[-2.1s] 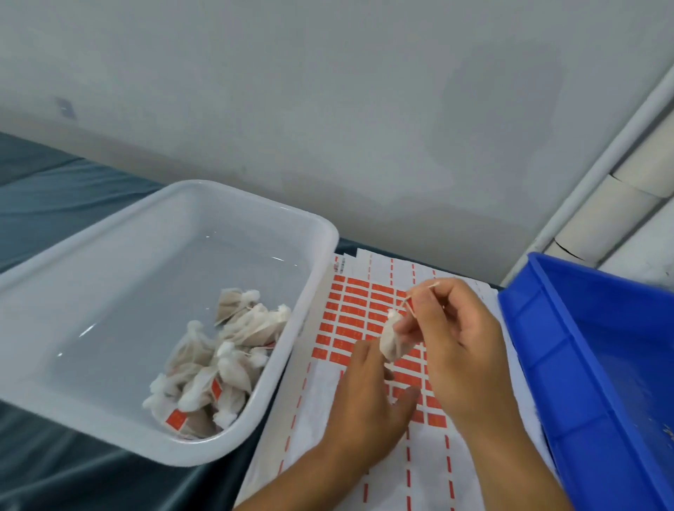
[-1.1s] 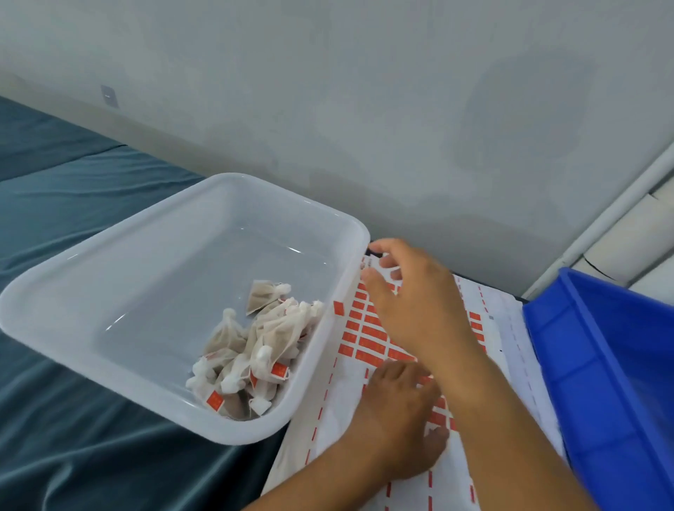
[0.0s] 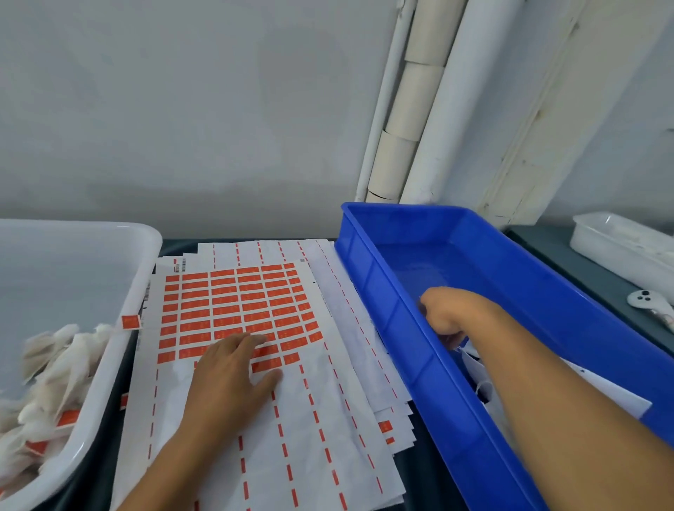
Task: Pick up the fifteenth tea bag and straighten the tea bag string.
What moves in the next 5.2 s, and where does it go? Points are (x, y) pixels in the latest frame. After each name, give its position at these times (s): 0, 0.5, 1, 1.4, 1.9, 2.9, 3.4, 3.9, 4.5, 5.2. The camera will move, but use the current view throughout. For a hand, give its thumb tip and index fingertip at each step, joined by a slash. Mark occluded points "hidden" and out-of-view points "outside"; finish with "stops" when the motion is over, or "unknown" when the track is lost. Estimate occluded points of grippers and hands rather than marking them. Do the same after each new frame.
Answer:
white tea bag: hidden (413, 282) (286, 251) (236, 320) (249, 344) (274, 349) (247, 329) (232, 324) (234, 337) (237, 354)
left hand: (285, 366)/(262, 333) (283, 363)/(263, 330) (248, 327)/(230, 310) (237, 311)/(225, 296) (257, 328)/(261, 335) (293, 354)/(276, 347) (239, 319)/(275, 331) (223, 317)/(245, 326) (266, 344)/(279, 371) (232, 326)/(254, 360)
right hand: (429, 333)/(429, 336) (423, 273)/(430, 286) (311, 224)/(300, 234) (246, 297)/(238, 298) (257, 314)/(255, 311) (301, 285)/(292, 288) (252, 331)/(245, 335) (260, 322)/(256, 328) (251, 330)/(243, 329) (243, 349)/(236, 341)

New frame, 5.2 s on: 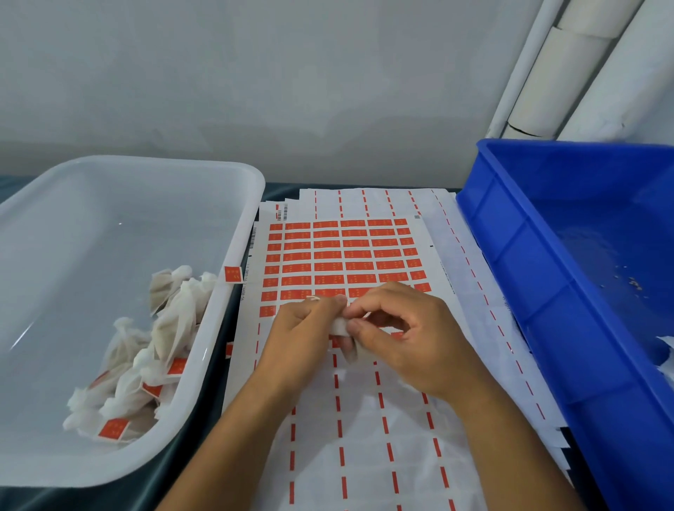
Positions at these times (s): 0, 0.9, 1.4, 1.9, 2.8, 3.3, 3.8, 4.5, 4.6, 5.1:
white tea bag: (342, 329) (382, 324) (383, 320) (379, 324) (385, 327) (382, 338) (383, 338) (404, 326) (404, 327) (373, 314)
left hand: (337, 292)/(362, 340) (370, 299)/(391, 303) (373, 303)/(376, 299) (361, 296)/(368, 301) (375, 312)/(369, 298) (352, 312)/(358, 333) (346, 319)/(336, 329) (355, 311)/(362, 332) (366, 301)/(378, 313) (335, 295)/(345, 326)
right hand: (350, 325)/(342, 314) (373, 299)/(369, 297) (373, 288)/(364, 291) (379, 288)/(355, 286) (373, 290)/(359, 283) (369, 298)/(358, 302) (361, 299)/(361, 301) (384, 283)/(382, 292) (381, 284)/(380, 291) (351, 310)/(350, 288)

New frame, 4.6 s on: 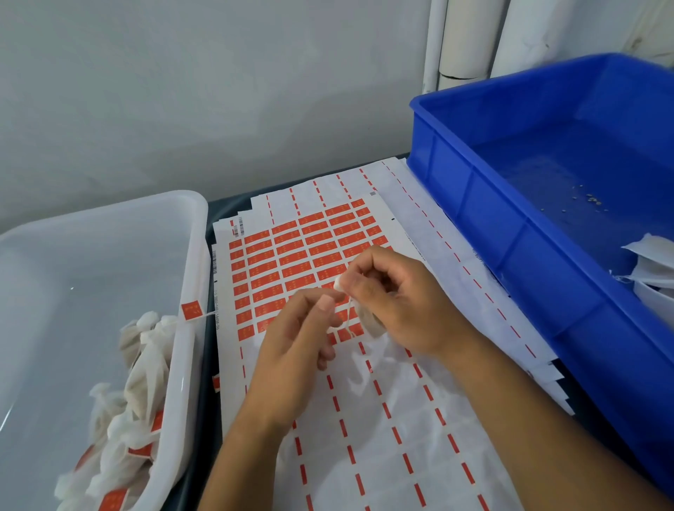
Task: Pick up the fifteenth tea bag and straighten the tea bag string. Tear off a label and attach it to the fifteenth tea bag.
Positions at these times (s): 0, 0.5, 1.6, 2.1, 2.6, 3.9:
white tea bag: (368, 317) (335, 312) (295, 349) (290, 322) stops
sheet of red labels: (344, 339) (344, 339) (351, 333) (353, 332) (338, 328) (327, 330)
left hand: (330, 299)/(347, 306) (302, 300)/(317, 329) (263, 283)/(283, 288) (351, 312)/(329, 274) (385, 326)/(370, 303) (373, 320)/(376, 338)
right hand: (342, 277)/(344, 283) (316, 313)/(311, 290) (407, 269)/(418, 262) (391, 294)/(384, 269) (377, 289)/(370, 270) (376, 304)/(373, 282)

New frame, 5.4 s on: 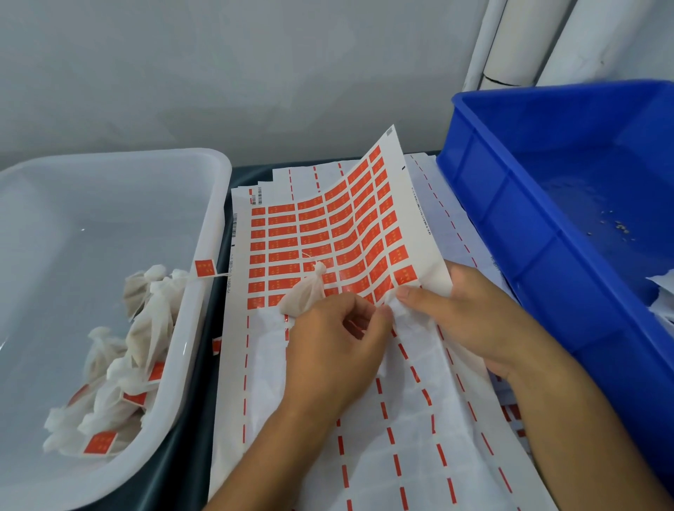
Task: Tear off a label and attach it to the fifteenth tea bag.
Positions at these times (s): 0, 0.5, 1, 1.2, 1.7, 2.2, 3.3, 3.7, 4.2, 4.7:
sheet of red labels: (339, 311) (339, 309) (342, 311) (342, 308) (341, 307) (339, 306) (339, 305) (338, 304) (338, 302) (358, 311)
small red label: (389, 313) (389, 313) (389, 313) hidden hidden hidden (386, 311) (385, 312) (384, 312) (365, 301)
left hand: (391, 302)/(386, 321) (392, 302)/(379, 323) (409, 313)/(390, 301) (410, 315)/(390, 297) (397, 316)/(392, 311) (388, 313)/(391, 318) (393, 312)/(389, 310) (391, 311)/(388, 311) (389, 309)/(381, 314) (364, 299)/(356, 310)
right hand: (399, 281)/(395, 264) (402, 282)/(397, 266) (402, 284)/(399, 261) (390, 297)/(394, 275) (391, 298)/(391, 277) (393, 294)/(393, 275) (395, 295)/(393, 273) (393, 298)/(393, 277) (392, 300)/(393, 278) (406, 296)/(408, 271)

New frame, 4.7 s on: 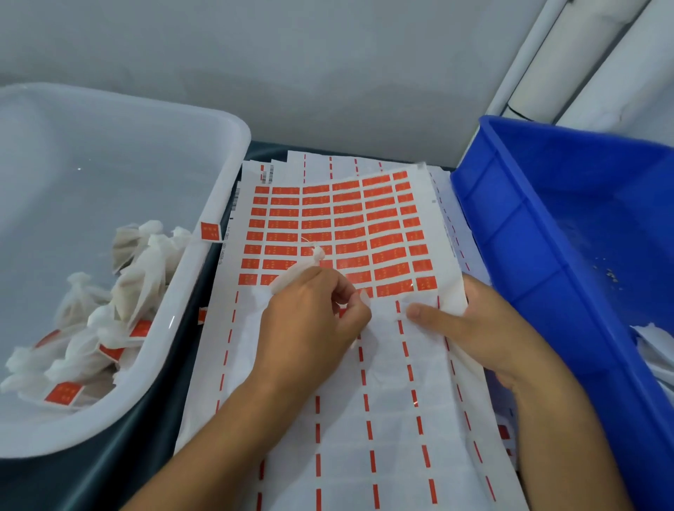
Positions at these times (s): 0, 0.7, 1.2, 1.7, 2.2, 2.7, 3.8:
white tea bag: (296, 273) (296, 273) (296, 273) (340, 287) (341, 295) (339, 310) hidden
sheet of red labels: (353, 306) (338, 308) stops
small red label: (363, 297) (351, 275) (378, 262) (387, 260) (370, 271) (357, 280) (350, 279)
left hand: (364, 295)/(354, 304) (364, 286)/(355, 288) (342, 272)/(320, 235) (356, 290)/(358, 251) (355, 284)/(369, 258) (353, 307)/(374, 249) (365, 280)/(357, 225)
right hand: (407, 299)/(412, 276) (355, 260)/(355, 266) (387, 255)/(391, 249) (397, 249)/(391, 250) (379, 259)/(387, 242) (369, 273)/(387, 272) (365, 271)/(367, 269)

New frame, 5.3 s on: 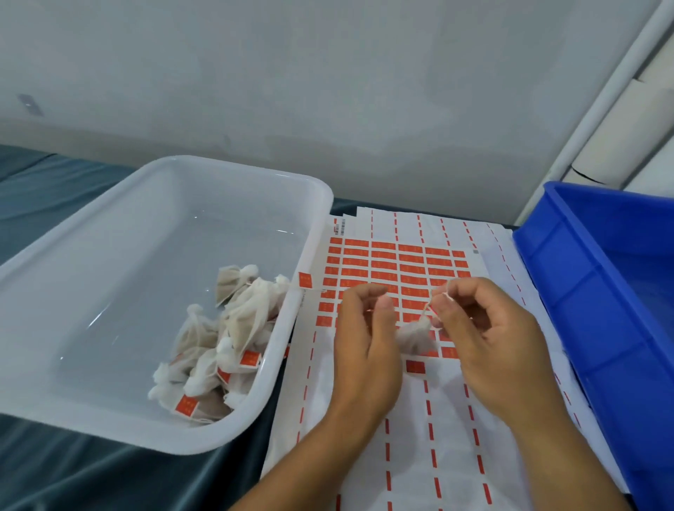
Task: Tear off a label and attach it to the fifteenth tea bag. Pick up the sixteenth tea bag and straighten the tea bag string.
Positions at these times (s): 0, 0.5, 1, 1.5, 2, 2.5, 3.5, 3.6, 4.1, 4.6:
white tea bag: (415, 336) (212, 301) (203, 314) stops
small red label: (436, 306) (323, 300) (203, 294) hidden hidden hidden hidden hidden hidden hidden
white tea bag: hidden hidden hidden hidden hidden outside (449, 294) (441, 307) (413, 312) (422, 337)
right hand: (440, 301)/(440, 297) (229, 214)/(227, 220) (306, 231)/(305, 205) (639, 262)/(633, 255) (673, 392)/(659, 395) outside (468, 244)/(455, 257) (446, 258)/(433, 270) (449, 272)/(440, 267) (465, 308)/(449, 306)

